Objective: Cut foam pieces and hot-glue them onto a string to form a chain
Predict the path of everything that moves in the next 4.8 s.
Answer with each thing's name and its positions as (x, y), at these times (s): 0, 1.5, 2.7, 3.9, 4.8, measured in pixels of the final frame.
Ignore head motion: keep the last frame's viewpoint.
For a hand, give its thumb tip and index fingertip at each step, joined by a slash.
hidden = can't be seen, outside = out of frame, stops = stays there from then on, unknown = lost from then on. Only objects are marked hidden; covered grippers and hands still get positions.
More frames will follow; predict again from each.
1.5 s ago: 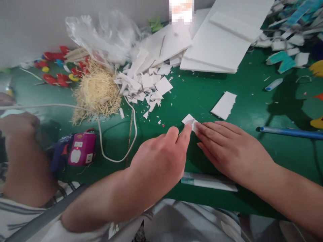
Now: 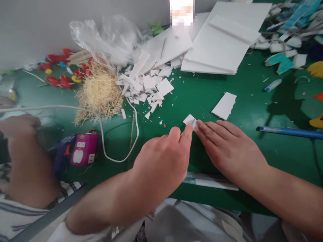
yellow utility knife: hidden (187, 130) (158, 145) stops
small white foam strip: (191, 122) (191, 123) (191, 132) (189, 120) (203, 129)
small white foam offcut: (224, 106) (224, 106) (224, 106) (203, 125) (207, 130)
left hand: (176, 145)/(189, 124) (168, 154)/(184, 134) (181, 135)/(185, 118) (184, 127)/(177, 123) (194, 140)/(192, 128)
right hand: (207, 141)/(196, 130) (206, 142)/(194, 130) (211, 138)/(196, 130) (206, 132)/(203, 103) (214, 132)/(204, 115)

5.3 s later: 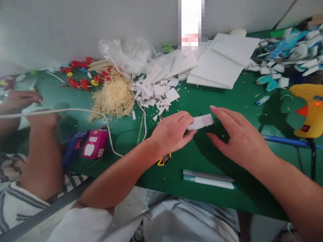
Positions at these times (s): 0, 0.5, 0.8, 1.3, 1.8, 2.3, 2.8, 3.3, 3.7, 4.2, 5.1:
yellow utility knife: (165, 156) (165, 156) (165, 156) (165, 156) (165, 156) (165, 156) (165, 156) (165, 156) (165, 156) (164, 138) (171, 123)
white foam sheet: (223, 64) (223, 64) (223, 64) (223, 64) (223, 64) (223, 64) (235, 56) (222, 132) (210, 126) stops
long white foam strip: (229, 55) (229, 55) (229, 55) (230, 53) (232, 38) (169, 84) stops
small white foam strip: (200, 122) (158, 93) hidden hidden hidden hidden hidden hidden hidden hidden hidden
small white foam offcut: (204, 123) (160, 95) hidden hidden hidden hidden hidden hidden hidden hidden hidden
left hand: (191, 127)/(189, 124) (157, 100)/(154, 97) (168, 104)/(166, 104) (171, 110)/(173, 113) (168, 109)/(171, 111) (169, 109)/(171, 108) (168, 108)/(170, 108) (165, 107)/(170, 105) (167, 108)/(168, 105) (169, 153)/(161, 126) (169, 135)/(170, 115)
right hand: (211, 131)/(206, 110) (207, 129)/(204, 109) (217, 122)/(214, 104) (236, 62)/(250, 55) (236, 54)/(244, 44) (227, 65)/(236, 54) (245, 67)/(259, 55) (246, 155)/(240, 148) (228, 153)/(220, 145) (209, 135)/(210, 114) (202, 115)/(206, 97)

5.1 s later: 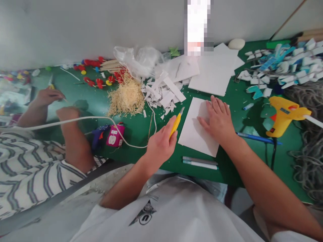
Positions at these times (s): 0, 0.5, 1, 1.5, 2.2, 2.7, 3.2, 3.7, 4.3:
yellow utility knife: (176, 124) (179, 110) (177, 117) (186, 114) (194, 108) (197, 109) stops
left hand: (174, 132)/(175, 117) (175, 109)/(179, 110) (187, 123)/(178, 122) (192, 121)/(181, 124) (193, 117)/(193, 105) (192, 117)/(198, 105) (194, 118)/(200, 104) stops

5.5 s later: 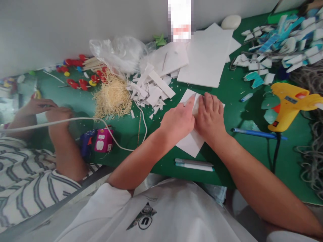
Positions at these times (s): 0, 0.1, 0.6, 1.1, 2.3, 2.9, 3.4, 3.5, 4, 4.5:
yellow utility knife: hidden hidden hidden hidden (187, 111) (183, 116) (179, 122) (179, 122) (176, 126) (171, 133)
left hand: (185, 114)/(191, 96) (187, 114)/(191, 97) (188, 114)/(192, 96) (188, 115)/(191, 98) (180, 127)/(187, 107) (175, 133)/(183, 113) (173, 136)/(179, 119) (174, 137)/(178, 120) (169, 144)/(175, 127) (163, 150)/(170, 133)

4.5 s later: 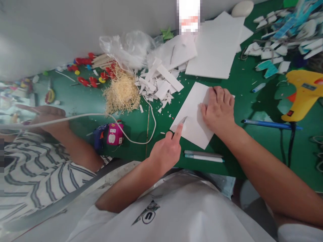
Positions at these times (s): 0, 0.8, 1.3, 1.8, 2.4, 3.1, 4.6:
yellow utility knife: (180, 126) (176, 135) (174, 138) (173, 140) (171, 142) (193, 103) (188, 97)
left hand: (173, 141)/(178, 126) (166, 154)/(173, 138) (164, 158)/(170, 141) (164, 159)/(170, 143) (162, 159)/(170, 145) (189, 111)/(193, 97) (208, 106)/(202, 107)
right hand: (200, 106)/(208, 89) (200, 105)/(207, 89) (201, 105)/(209, 89) (201, 106)/(208, 89) (200, 105)/(207, 89) (199, 105)/(210, 87) (217, 97)/(224, 73)

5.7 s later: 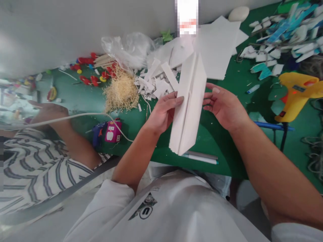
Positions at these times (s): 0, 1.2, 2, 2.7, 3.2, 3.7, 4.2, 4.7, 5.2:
yellow utility knife: hidden hidden hidden (183, 95) (171, 101) (177, 100) (186, 97) (194, 104) (197, 102)
white foam sheet: (189, 104) (196, 102) (196, 101) (198, 122) (202, 122) (199, 122) stops
left hand: (185, 97)/(187, 100) (183, 94)/(184, 94) (183, 96)/(183, 94) (195, 111)/(193, 100) (172, 112)/(176, 103) (172, 107)/(175, 99) (181, 102)/(184, 95) (189, 112)/(196, 98) (193, 114)/(198, 99)
right hand: (211, 88)/(204, 90) (203, 94)/(205, 93) (205, 94)/(208, 91) (203, 100)/(205, 89) (207, 107)/(214, 94) (201, 105)/(209, 96) (202, 104)/(208, 97) stops

